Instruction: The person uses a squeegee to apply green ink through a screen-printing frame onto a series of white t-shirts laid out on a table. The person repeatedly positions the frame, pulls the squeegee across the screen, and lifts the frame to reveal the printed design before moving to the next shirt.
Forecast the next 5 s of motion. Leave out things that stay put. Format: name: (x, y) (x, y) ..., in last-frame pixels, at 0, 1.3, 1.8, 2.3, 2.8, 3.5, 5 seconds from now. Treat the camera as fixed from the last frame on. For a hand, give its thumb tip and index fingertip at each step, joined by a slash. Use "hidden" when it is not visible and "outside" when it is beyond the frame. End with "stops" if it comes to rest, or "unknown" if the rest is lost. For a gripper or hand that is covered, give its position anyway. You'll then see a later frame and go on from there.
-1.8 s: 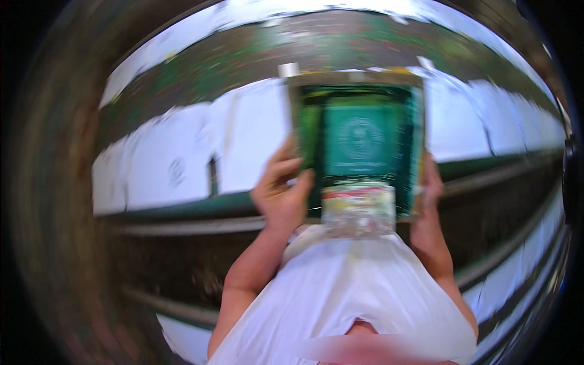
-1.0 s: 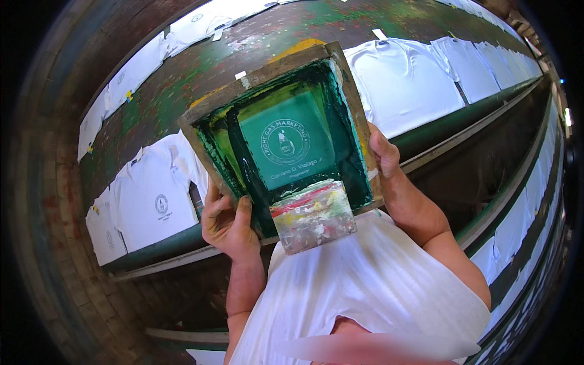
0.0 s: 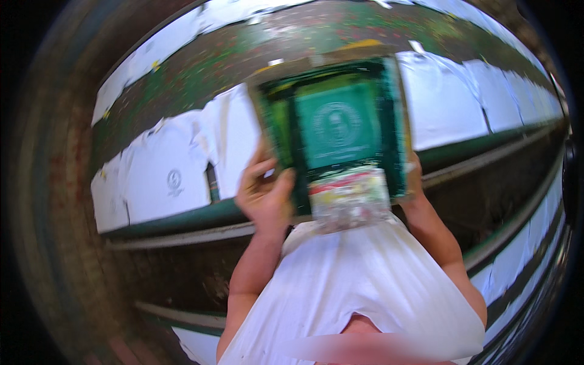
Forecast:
wooden screen-printing frame with green mesh: (333, 133) (453, 163) (469, 144) (490, 135) (470, 112) (472, 117) (452, 116)
paint-stained squeegee: (349, 199) (434, 218) (458, 196) (484, 175) (473, 157) (474, 160) (454, 149)
left hand: (288, 173)/(272, 160) (416, 174)/(420, 159) (443, 151)/(446, 139) (474, 141)/(478, 133) (457, 127)/(460, 119) (462, 124)/(458, 123) (432, 131)/(434, 125)
right hand: (398, 146)/(387, 136) (486, 216)/(480, 197) (497, 190)/(489, 175) (509, 172)/(501, 162) (495, 139)/(486, 131) (502, 146)/(495, 140) (470, 132)/(465, 126)

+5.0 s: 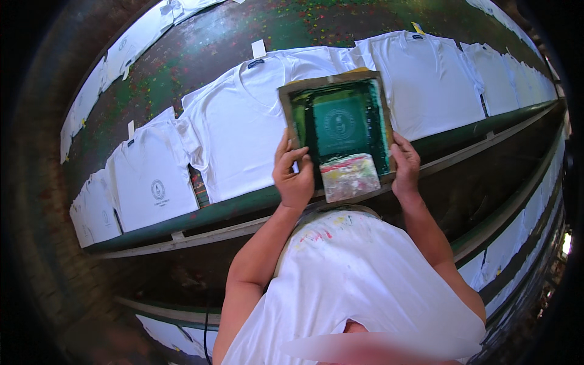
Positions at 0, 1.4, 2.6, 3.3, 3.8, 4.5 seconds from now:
wooden screen-printing frame with green mesh: (339, 133) (319, 136) stops
paint-stained squeegee: (349, 178) (331, 176) (329, 172) (320, 129) (318, 133) (314, 130)
left hand: (305, 157)/(307, 150) (287, 160)/(286, 151) (287, 159)/(287, 151) (273, 160)/(279, 139) (272, 160)/(279, 139) (262, 163)/(273, 141)
right hand: (393, 145)/(390, 131) (371, 141)/(369, 130) (346, 183)/(336, 174) (338, 128)/(325, 126) (332, 137)/(317, 130) (334, 125)/(317, 123)

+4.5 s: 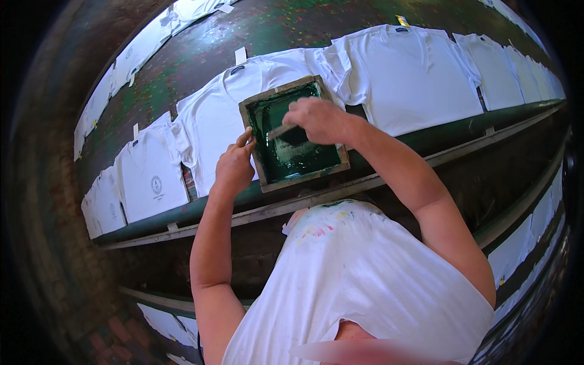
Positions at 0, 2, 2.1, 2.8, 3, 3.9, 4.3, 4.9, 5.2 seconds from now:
wooden screen-printing frame with green mesh: (295, 133) (349, 108) (360, 105) (455, 94) (449, 94) (444, 93) stops
paint-stained squeegee: (287, 130) (361, 161) (371, 158) (465, 132) (461, 131) (457, 128) (455, 129) stops
left hand: (243, 161)/(254, 141) (302, 143)/(301, 128) (316, 137)/(316, 123) (438, 112)/(443, 99) (433, 113)/(438, 101) (429, 112)/(432, 103) (428, 112)/(431, 103) (423, 110)/(425, 104) (420, 110)/(422, 104)
right hand: (307, 123)/(291, 123) (393, 119)/(384, 107) (407, 114)/(396, 104) (481, 108)/(477, 99) (475, 107)/(471, 97) (470, 108)/(468, 96) stops

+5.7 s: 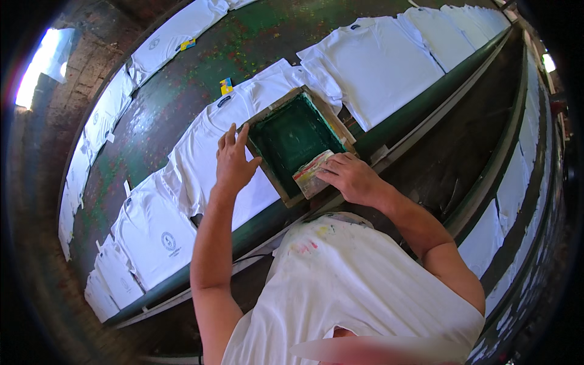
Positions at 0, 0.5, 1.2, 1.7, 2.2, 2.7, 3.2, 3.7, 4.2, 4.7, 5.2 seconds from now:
wooden screen-printing frame with green mesh: (297, 144) (297, 144) (297, 144) (297, 144) (297, 144) (297, 144) (297, 144) (297, 144) (297, 141) (300, 142) (397, 78)
paint-stained squeegee: (316, 174) (321, 127) (295, 129) (316, 174) (284, 132) (311, 161) (294, 138) (313, 176) (316, 175) (320, 181) (415, 112)
left hand: (255, 160)/(246, 125) (260, 147)/(258, 123) (263, 150)/(260, 121) (255, 161)/(252, 123) (254, 164)/(250, 125) (254, 159)/(251, 123) (256, 158)/(252, 122) (252, 155)/(239, 130) (271, 174)/(263, 157) (271, 181)/(268, 168) (381, 104)/(380, 90)
right hand: (332, 181)/(320, 174) (331, 140)/(329, 130) (305, 139)/(300, 126) (331, 166)/(316, 165) (301, 129)/(282, 131) (323, 152)/(307, 156) (311, 135)/(292, 138) (328, 181)/(312, 177) (346, 139)/(340, 124) (342, 139)/(333, 123) (430, 84)/(422, 75)

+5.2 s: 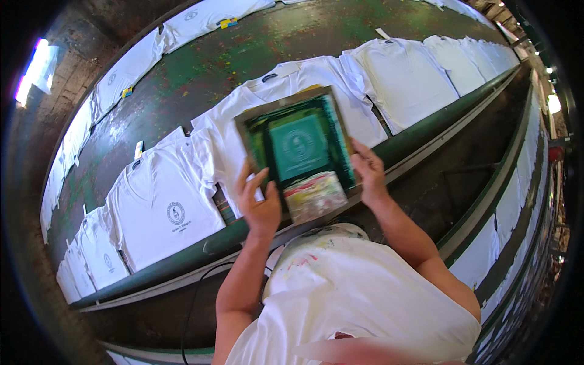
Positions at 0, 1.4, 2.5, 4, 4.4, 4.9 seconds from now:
wooden screen-printing frame with green mesh: (299, 151) (331, 128) (327, 129) (334, 128) stops
paint-stained squeegee: (315, 196) (352, 166) (344, 169) (337, 136) (322, 117) (340, 147)
left hand: (268, 185)/(265, 171) (311, 159)/(311, 149) (303, 161)/(302, 154) (295, 161)/(294, 144) (292, 166)/(291, 148) (292, 166)/(291, 149)
right hand: (352, 157)/(349, 140) (376, 136)/(373, 122) (371, 138)/(366, 125) (354, 129)/(340, 128) (341, 119)/(326, 115) (356, 139)/(342, 140)

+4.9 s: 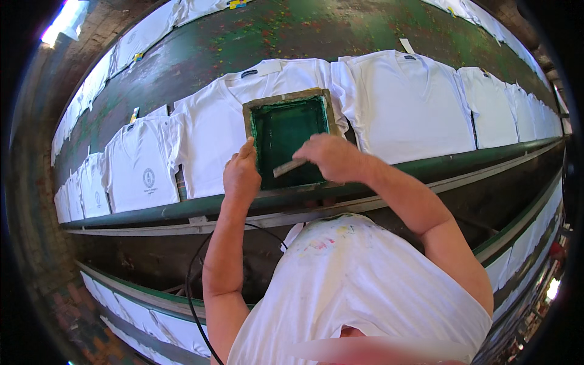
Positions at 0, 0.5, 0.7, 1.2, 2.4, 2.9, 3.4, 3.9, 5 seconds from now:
wooden screen-printing frame with green mesh: (292, 144) (292, 144) (292, 144) (292, 144) (361, 126) (454, 132) (442, 126) (437, 126) (447, 126)
paint-stained squeegee: (294, 164) (291, 131) (293, 155) (297, 181) (368, 176) (457, 171) (447, 164) (442, 163) (452, 159)
left hand: (247, 166)/(253, 150) (253, 164)/(256, 148) (253, 161)/(256, 147) (260, 154)/(256, 141) (316, 146)/(315, 135) (431, 146)/(436, 134) (419, 142)/(423, 134) (417, 142)/(419, 133) (412, 128)/(411, 103)
right hand: (315, 161)/(299, 157) (313, 133)/(294, 128) (314, 159)/(294, 152) (307, 196)/(300, 182) (401, 147)/(402, 127) (477, 151)/(474, 140) (464, 145)/(464, 134) (460, 145)/(458, 133) (465, 153)/(469, 138)

